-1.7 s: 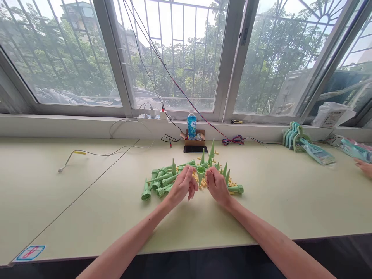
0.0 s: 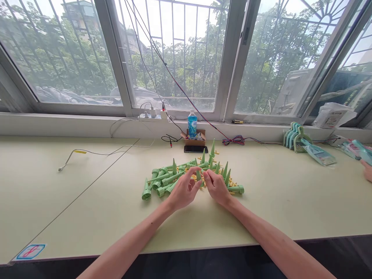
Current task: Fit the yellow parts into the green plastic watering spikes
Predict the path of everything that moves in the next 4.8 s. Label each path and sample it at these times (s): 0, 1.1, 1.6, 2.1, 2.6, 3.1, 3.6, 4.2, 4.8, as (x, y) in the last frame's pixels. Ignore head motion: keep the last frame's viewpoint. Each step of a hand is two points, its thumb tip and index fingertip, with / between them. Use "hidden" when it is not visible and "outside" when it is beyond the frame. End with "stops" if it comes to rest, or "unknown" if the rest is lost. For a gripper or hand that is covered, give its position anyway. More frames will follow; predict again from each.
green plastic watering spike: (198, 173) (199, 176) (200, 180) (201, 182) (200, 177) (201, 175) (197, 177) (197, 178) (199, 175)
left hand: (201, 181)/(202, 171) (198, 169)/(200, 178) (200, 173)/(199, 173) (202, 181)/(200, 171) (201, 181)/(199, 169) (194, 167)/(197, 171) (194, 168)/(202, 173) (197, 171)/(197, 170) (202, 178)/(200, 164)

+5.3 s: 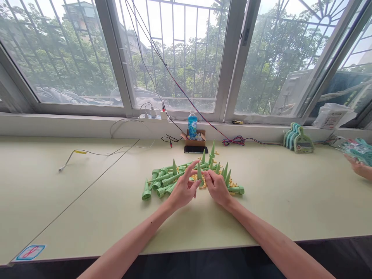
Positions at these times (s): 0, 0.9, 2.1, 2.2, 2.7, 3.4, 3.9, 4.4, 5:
left hand: (202, 180)/(199, 161) (197, 170)/(198, 175) (201, 179)/(199, 170) (201, 181)/(200, 171) (200, 181)/(200, 170) (201, 178)/(198, 169) (196, 167)/(197, 170) (198, 171)/(197, 170) (200, 177)/(198, 168)

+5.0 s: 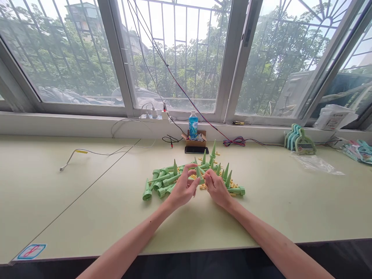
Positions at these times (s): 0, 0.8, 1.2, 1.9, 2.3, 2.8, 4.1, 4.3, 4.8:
left hand: (201, 177)/(199, 168) (196, 169)/(197, 173) (199, 172)/(198, 175) (202, 180)/(198, 170) (194, 168)/(196, 173) (196, 168)/(198, 175) (203, 180)/(199, 172) (197, 171)/(196, 172) (199, 171)/(198, 179)

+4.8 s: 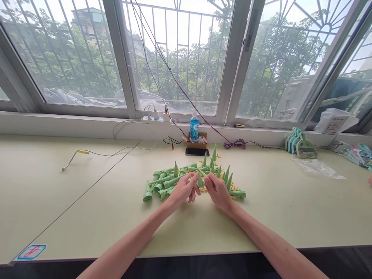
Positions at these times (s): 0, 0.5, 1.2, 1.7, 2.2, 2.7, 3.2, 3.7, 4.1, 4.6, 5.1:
left hand: (200, 173)/(199, 181) (205, 185)/(201, 178) (195, 171)/(199, 175) (196, 170)/(204, 188) (199, 174)/(202, 178) (205, 182)/(203, 175) (204, 187)/(204, 173) (196, 171)/(196, 173) (201, 173)/(200, 177) (204, 181)/(199, 174) (203, 183)/(201, 172)

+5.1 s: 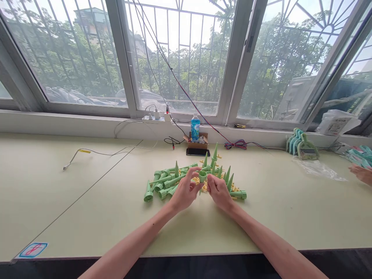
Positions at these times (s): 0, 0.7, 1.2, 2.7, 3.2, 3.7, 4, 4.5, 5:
left hand: (203, 183)/(202, 172) (196, 169)/(200, 177) (201, 174)/(201, 175) (199, 172)/(200, 180) (203, 176)/(201, 176) (206, 186)/(204, 177) (204, 184)/(204, 177) (203, 177)/(200, 172) (197, 169)/(198, 183)

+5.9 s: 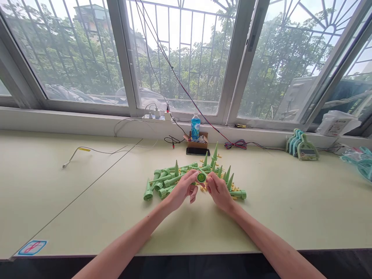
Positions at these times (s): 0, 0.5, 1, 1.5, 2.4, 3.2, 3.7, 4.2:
left hand: (199, 172)/(202, 177) (200, 176)/(203, 176) (202, 181)/(202, 173) (201, 188)/(201, 170) (198, 181)/(203, 182) (205, 179)/(202, 177) (205, 184)/(204, 175) (201, 175)/(198, 175)

